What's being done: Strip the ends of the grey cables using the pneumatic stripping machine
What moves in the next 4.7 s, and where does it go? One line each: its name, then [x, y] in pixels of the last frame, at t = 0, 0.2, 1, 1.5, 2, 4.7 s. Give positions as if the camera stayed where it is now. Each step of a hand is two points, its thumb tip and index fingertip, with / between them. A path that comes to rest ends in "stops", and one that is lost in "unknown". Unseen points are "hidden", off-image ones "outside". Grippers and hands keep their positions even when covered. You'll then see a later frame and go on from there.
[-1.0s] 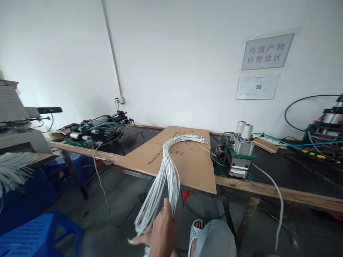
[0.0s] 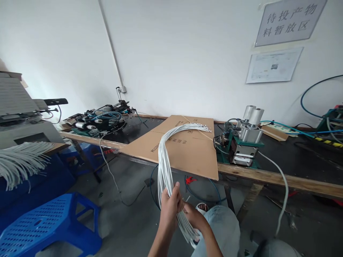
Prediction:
bundle of grey cables: [165, 166] [164, 164] [167, 161] [172, 149] [178, 156] [160, 152]
left hand: [179, 181]/[174, 195] [181, 180]/[176, 195] [173, 186]/[161, 176] [143, 180]/[143, 180] [161, 186]/[157, 189] [207, 195]/[214, 186]
right hand: [172, 209]/[172, 202] [183, 204]/[183, 193] [186, 199]/[183, 193] [220, 180]/[219, 186] [229, 212]/[224, 209] unknown

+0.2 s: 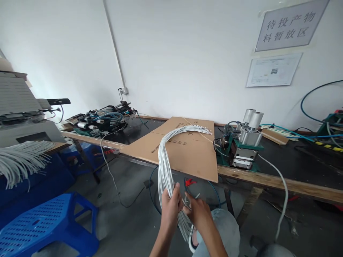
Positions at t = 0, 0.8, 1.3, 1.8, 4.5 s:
bundle of grey cables: [165, 166] [167, 162] [172, 151] [178, 158] [160, 153]
left hand: [180, 182]/[175, 197] [173, 188]/[160, 178] [143, 181]/[143, 182] [160, 188]/[157, 190] [207, 198]/[214, 189]
right hand: [183, 206]/[183, 195] [186, 201]/[183, 195] [220, 183]/[219, 188] [229, 216]/[223, 212] unknown

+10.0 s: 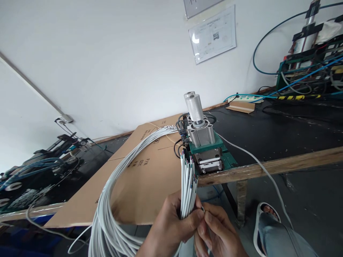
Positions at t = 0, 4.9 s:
bundle of grey cables: [105, 213] [98, 219]
left hand: [207, 206]/[197, 212] [225, 252]/[216, 233]
right hand: [209, 212]/[202, 233] [217, 232]/[215, 240]

